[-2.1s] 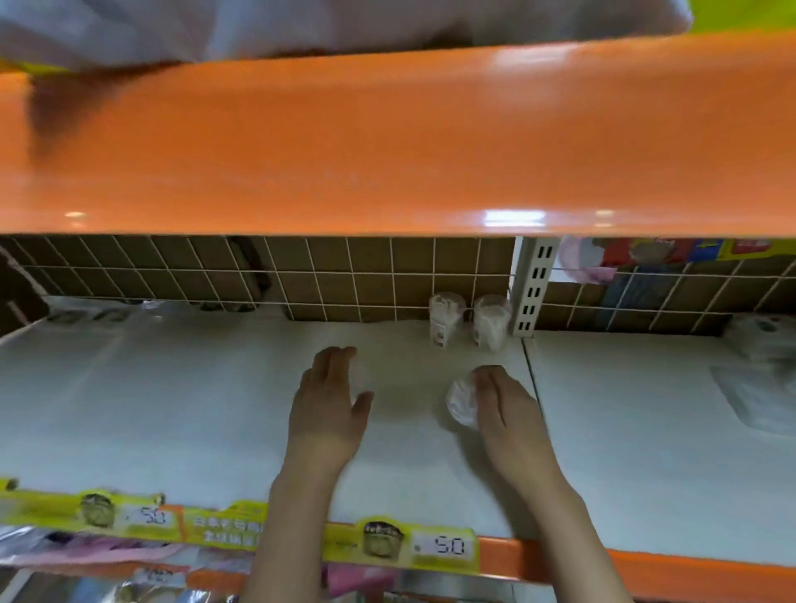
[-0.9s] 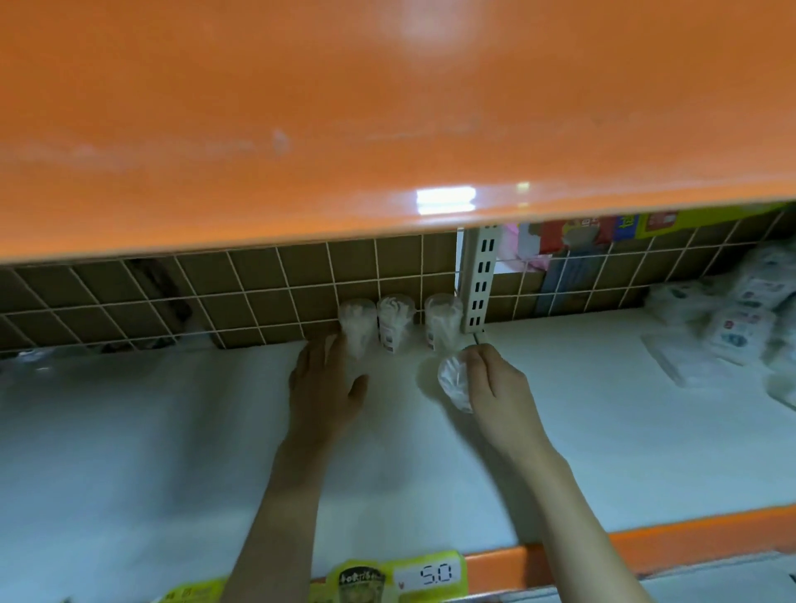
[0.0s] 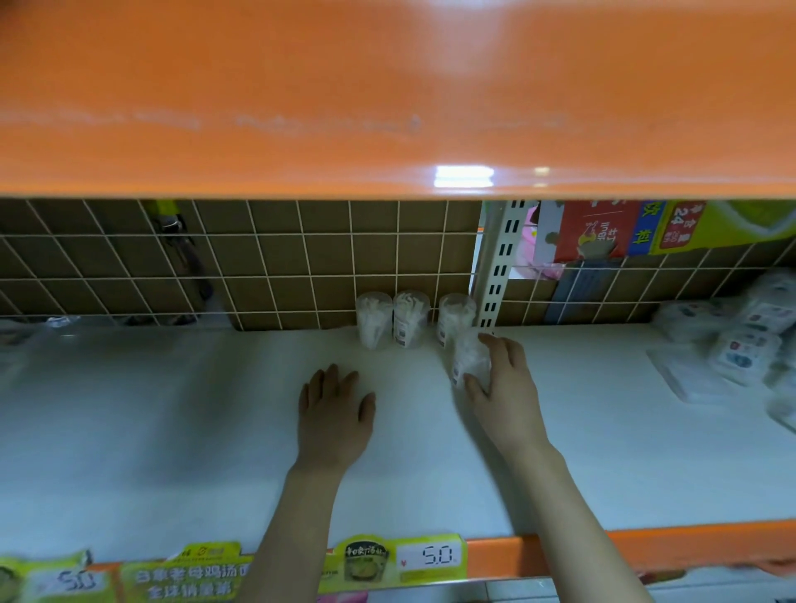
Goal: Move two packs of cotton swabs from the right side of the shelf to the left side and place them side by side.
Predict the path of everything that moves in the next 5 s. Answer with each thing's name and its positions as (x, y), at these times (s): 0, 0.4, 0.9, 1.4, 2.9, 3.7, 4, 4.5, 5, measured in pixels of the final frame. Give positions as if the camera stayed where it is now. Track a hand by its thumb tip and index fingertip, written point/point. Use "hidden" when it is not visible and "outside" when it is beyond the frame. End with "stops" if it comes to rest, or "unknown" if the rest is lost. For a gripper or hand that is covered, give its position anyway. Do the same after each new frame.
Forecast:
left hand: (370, 392)/(353, 371) (370, 393)/(354, 375) (526, 435)/(503, 432) (616, 462)/(575, 445) outside outside outside outside outside
right hand: (470, 374)/(479, 333) (473, 377)/(491, 333) (616, 427)/(600, 399) (696, 453)/(676, 433) outside outside outside outside outside

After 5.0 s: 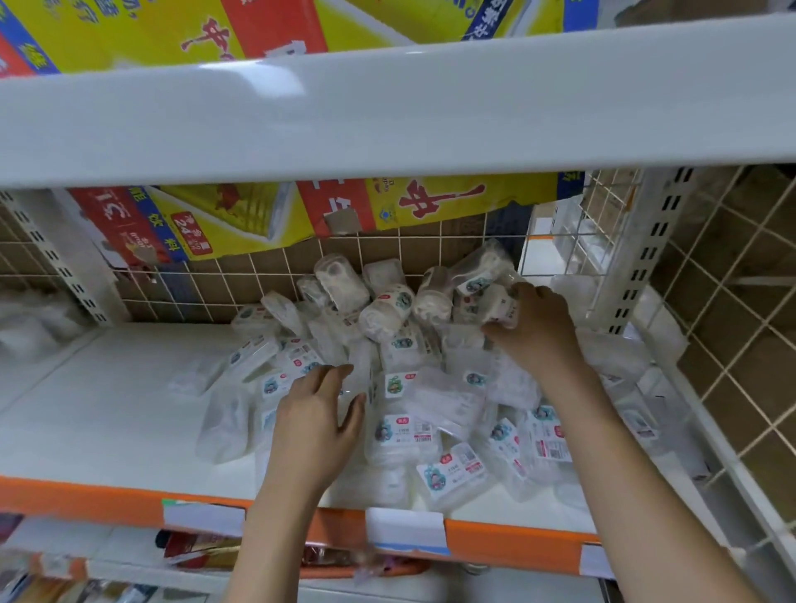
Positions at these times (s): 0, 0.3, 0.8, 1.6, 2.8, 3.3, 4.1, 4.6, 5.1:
clear round cotton swab pack: (500, 306) (514, 342) (511, 362) (278, 368) (134, 362) outside outside outside outside
clear round cotton swab pack: (387, 312) (392, 310) (396, 307) (174, 375) (37, 387) outside outside outside outside
left hand: (359, 394)/(349, 372) (397, 338)/(374, 297) (410, 327)/(386, 276) (180, 391)/(159, 349) (32, 395)/(18, 348) outside outside outside outside
right hand: (487, 320)/(515, 289) (486, 359)/(521, 318) (483, 378)/(523, 335) (239, 379)/(284, 341) (114, 382)/(138, 332) outside outside outside outside

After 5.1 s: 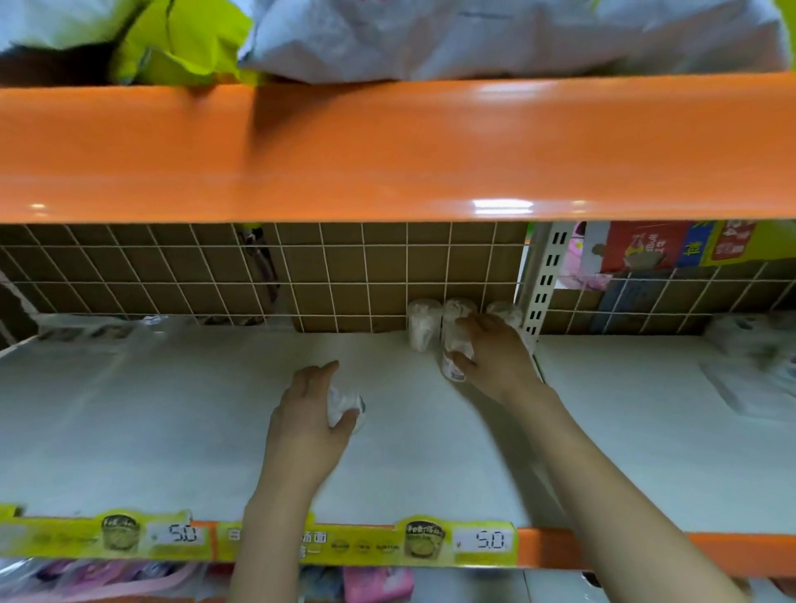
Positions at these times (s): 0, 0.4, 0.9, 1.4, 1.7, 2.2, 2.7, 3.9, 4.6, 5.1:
clear round cotton swab pack: (343, 408) (391, 385) (429, 344) stops
left hand: (352, 409)/(336, 359) (402, 384)/(391, 344) (436, 352)/(431, 314) (432, 378)/(411, 322) (448, 433)/(420, 416) (671, 457)/(630, 428) (673, 450)/(628, 428) outside outside outside
right hand: (451, 350)/(460, 315) (525, 401)/(536, 374) (534, 432)/(538, 432) (534, 432)/(538, 433) (533, 438)/(537, 439) (736, 466)/(695, 442) (763, 461)/(725, 431) outside outside outside

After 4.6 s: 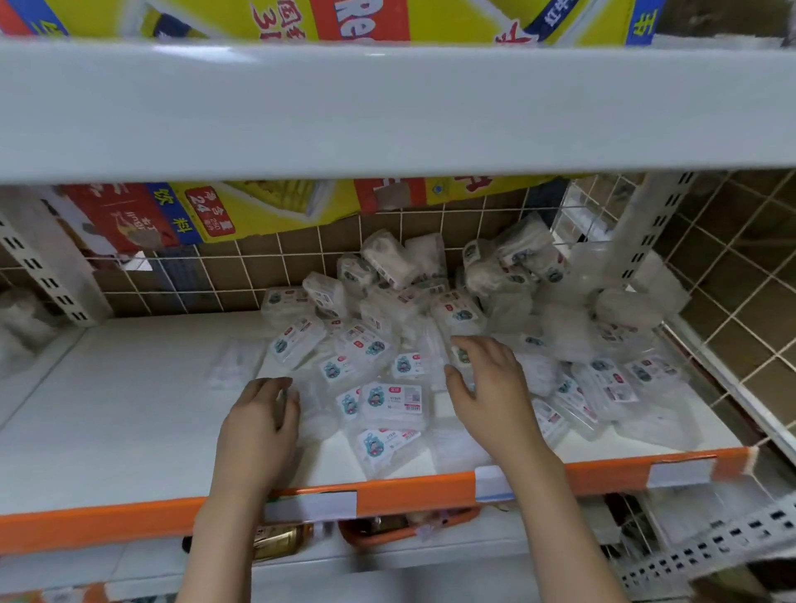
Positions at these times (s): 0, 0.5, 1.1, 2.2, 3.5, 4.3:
clear round cotton swab pack: (483, 270) (477, 257) (486, 278) (516, 320) (189, 405) (138, 375)
clear round cotton swab pack: (389, 259) (389, 259) (389, 259) (396, 253) (11, 447) outside
left hand: (290, 396)/(289, 383) (338, 364)/(329, 354) (411, 295)/(379, 271) (426, 263)/(378, 230) (14, 463)/outside outside
right hand: (452, 368)/(452, 344) (462, 268)/(483, 247) (485, 297)/(498, 264) (527, 343)/(532, 306) (159, 442)/(171, 377) (107, 388)/(112, 339)

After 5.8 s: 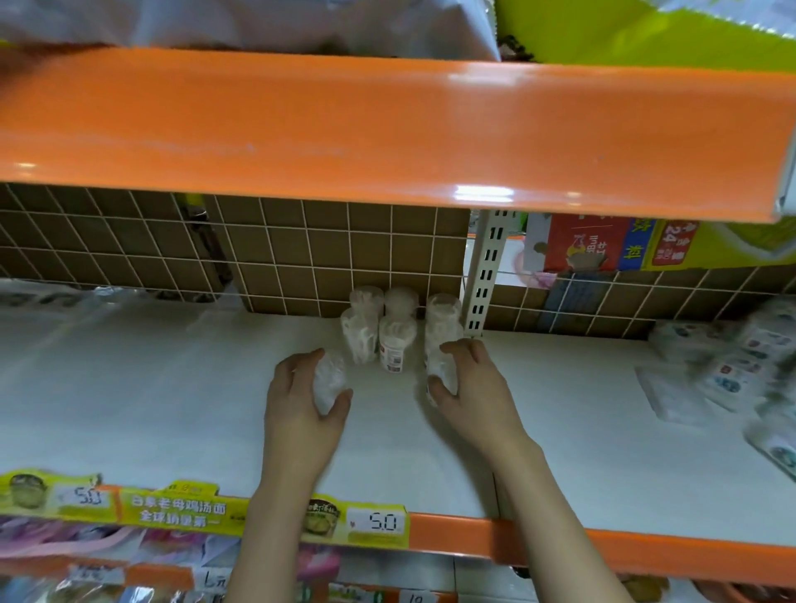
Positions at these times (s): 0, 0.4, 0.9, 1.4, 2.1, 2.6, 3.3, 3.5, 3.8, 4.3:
clear round cotton swab pack: (330, 382) (372, 384) (406, 376) (400, 384) stops
left hand: (343, 397)/(324, 352) (387, 398)/(370, 356) (415, 392)/(399, 346) (409, 412)/(375, 348) (636, 477)/(618, 460) (655, 444)/(633, 431) outside outside outside outside
right hand: (432, 373)/(439, 340) (476, 397)/(491, 372) (497, 434)/(507, 439) (496, 436)/(502, 440) (711, 499)/(690, 458) (765, 468)/(733, 434) outside outside outside outside

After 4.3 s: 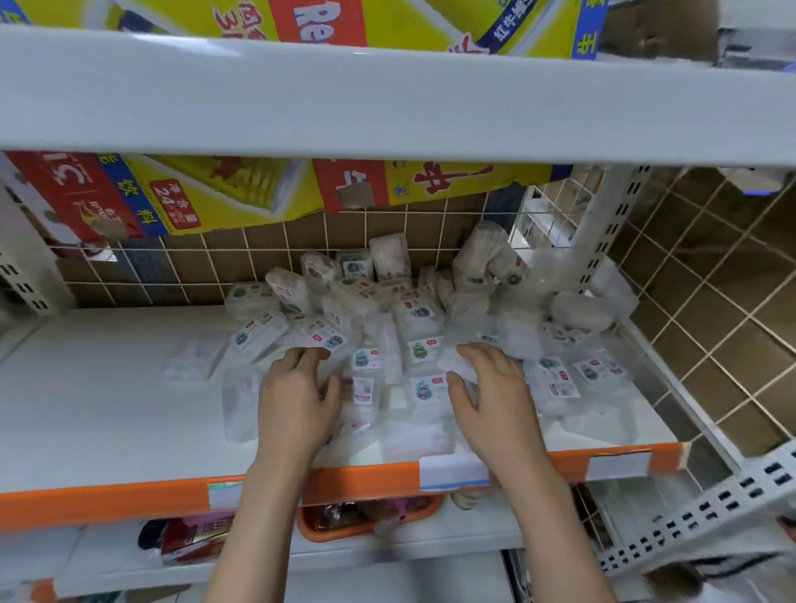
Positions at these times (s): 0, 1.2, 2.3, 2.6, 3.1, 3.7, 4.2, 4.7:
clear round cotton swab pack: (507, 267) (501, 261) (577, 306) (581, 318) (529, 315) (281, 323) (204, 342) (111, 350)
clear round cotton swab pack: (480, 250) (480, 250) (486, 251) (483, 252) (451, 290) (160, 346) (80, 371) outside
left hand: (333, 374)/(323, 361) (433, 346)/(414, 337) (494, 263)/(469, 232) (490, 267)/(468, 230) (465, 305)/(426, 249) (179, 360)/(148, 316) (109, 384)/(62, 329) (20, 398)/outside
right hand: (454, 375)/(456, 350) (501, 275)/(508, 251) (565, 322)/(585, 282) (566, 334)/(587, 292) (517, 336)/(535, 291) (277, 350)/(297, 298) (203, 369)/(216, 316) (113, 378)/(127, 318)

